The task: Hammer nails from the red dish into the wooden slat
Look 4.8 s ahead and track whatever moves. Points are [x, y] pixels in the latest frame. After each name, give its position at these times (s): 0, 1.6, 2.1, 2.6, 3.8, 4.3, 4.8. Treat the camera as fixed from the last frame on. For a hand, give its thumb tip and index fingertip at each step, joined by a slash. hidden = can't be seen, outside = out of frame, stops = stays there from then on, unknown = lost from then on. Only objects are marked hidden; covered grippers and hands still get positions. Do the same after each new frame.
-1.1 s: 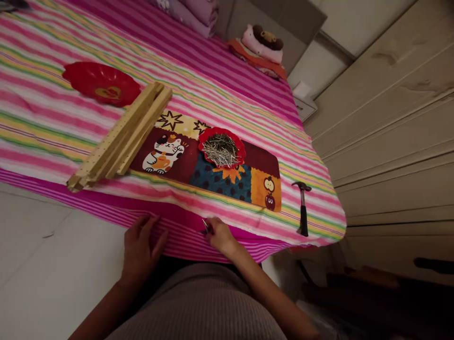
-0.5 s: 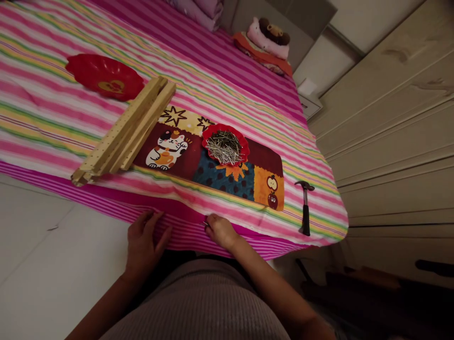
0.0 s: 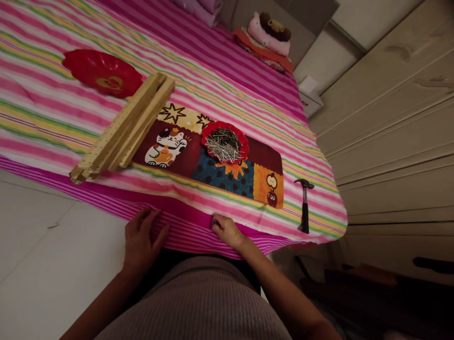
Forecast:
pink striped bed sheet: [209, 100] [223, 95] [227, 96] [237, 103] [249, 107] [232, 100] [229, 100]
left hand: [166, 225]/[158, 210] [138, 214]/[117, 222] [220, 250]/[214, 251] [199, 211]/[198, 209] [141, 234]/[142, 221] unknown
right hand: [214, 226]/[214, 229] [238, 247]/[232, 238] unknown

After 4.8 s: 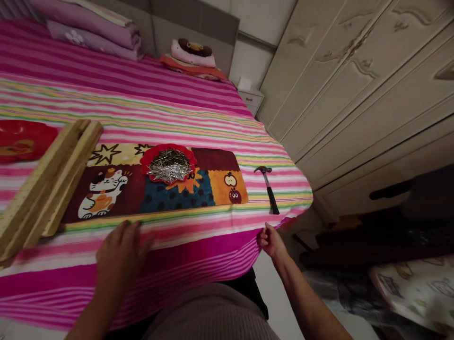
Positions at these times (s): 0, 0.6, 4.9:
pink striped bed sheet: [152, 126] [141, 123] [155, 138]

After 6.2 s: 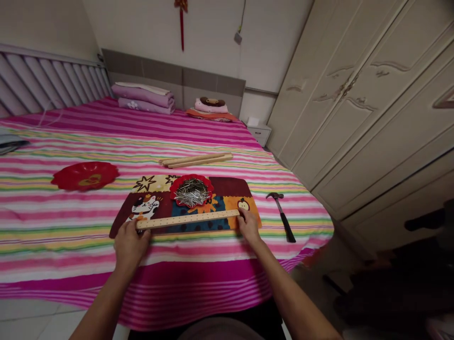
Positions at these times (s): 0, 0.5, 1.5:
left hand: [147, 225]/[137, 218] [150, 226]/[141, 214] [191, 201]/[190, 200]
right hand: [240, 215]/[237, 208] [243, 224]/[238, 217] [242, 227]/[239, 216]

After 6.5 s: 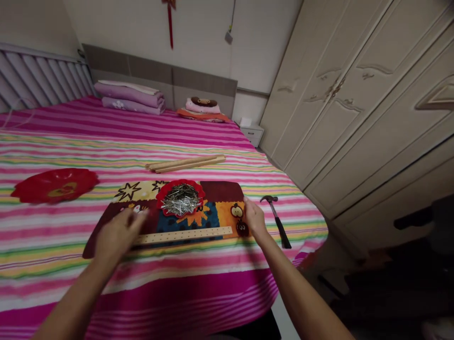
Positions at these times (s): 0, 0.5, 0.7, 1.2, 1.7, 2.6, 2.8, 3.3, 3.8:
claw hammer with black grip: [277, 220] [277, 220] [277, 220] [277, 220] [277, 220] [277, 221] [280, 247] [280, 251] [274, 251]
small steel nail: hidden hidden hidden hidden [184, 192] [207, 220] [223, 220] [228, 222] [227, 224]
left hand: [147, 212]/[139, 223] [192, 237]/[197, 230] [188, 209]/[186, 211] [191, 201]/[190, 205] [191, 193]/[187, 190] [213, 222]/[207, 219] [227, 221]/[224, 221] [229, 222]/[228, 222] [228, 223]/[227, 224]
right hand: [246, 198]/[248, 212] [256, 256]/[255, 262] [256, 255]/[255, 262] [256, 254]/[255, 260] [256, 254]/[255, 260] [273, 215]/[276, 218] [273, 238]/[272, 244] [270, 254]/[270, 263] [265, 255]/[264, 264]

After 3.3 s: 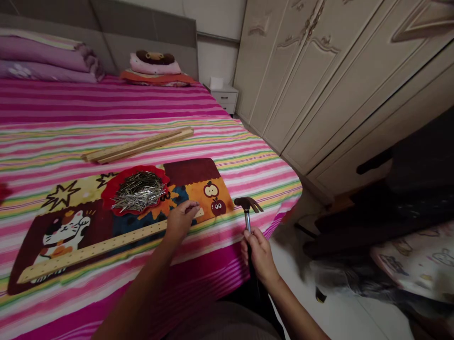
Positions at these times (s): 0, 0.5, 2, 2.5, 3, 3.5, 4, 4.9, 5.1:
claw hammer with black grip: [249, 233] [241, 236] [238, 245] [239, 250] [241, 255] [240, 258] [246, 266] [246, 260] [246, 260]
small steel nail: hidden hidden hidden [155, 198] [146, 214] [149, 214] [174, 210] [197, 211] [199, 212]
left hand: [199, 206]/[199, 207] [199, 207]/[200, 208] [154, 194]/[158, 198] [155, 199]/[154, 198] [148, 216]/[148, 219] [151, 218]/[149, 221] [176, 211]/[172, 209] [198, 210]/[196, 210] [199, 211]/[198, 212]
right hand: [245, 231]/[246, 238] [239, 233]/[240, 241] [240, 238]/[239, 239] [240, 240]/[240, 243] [241, 243]/[242, 246] [239, 243]/[241, 247] [242, 247]/[244, 250] stops

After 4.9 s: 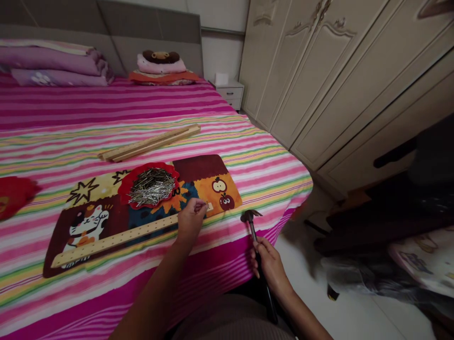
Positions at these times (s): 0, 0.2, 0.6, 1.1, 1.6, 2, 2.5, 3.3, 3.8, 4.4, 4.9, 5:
claw hammer with black grip: [257, 252] [257, 252] [245, 242] [238, 240] [252, 243] [251, 247] [249, 250] [250, 249] [249, 246] [225, 231] [255, 235] [254, 236]
small steel nail: hidden hidden hidden hidden hidden [163, 186] [174, 198] [200, 204] [203, 205] [202, 207] hidden hidden
left hand: [208, 204]/[205, 205] [208, 206]/[207, 206] [210, 207]/[211, 209] [209, 208]/[211, 209] [166, 190]/[170, 189] [163, 187]/[164, 189] [172, 200]/[174, 197] [199, 203]/[202, 203] [202, 204]/[206, 205] [203, 206]/[203, 213] [161, 192]/[161, 191] [162, 194]/[163, 194]
right hand: [252, 241]/[253, 243] [252, 241]/[253, 243] [241, 233]/[237, 232] [232, 230]/[228, 229] [248, 238]/[244, 234] [247, 239]/[244, 237] [244, 242]/[242, 241] [245, 243]/[245, 243] [245, 239]/[241, 237] [219, 222]/[214, 224] [250, 230]/[246, 225] [250, 231]/[245, 227]

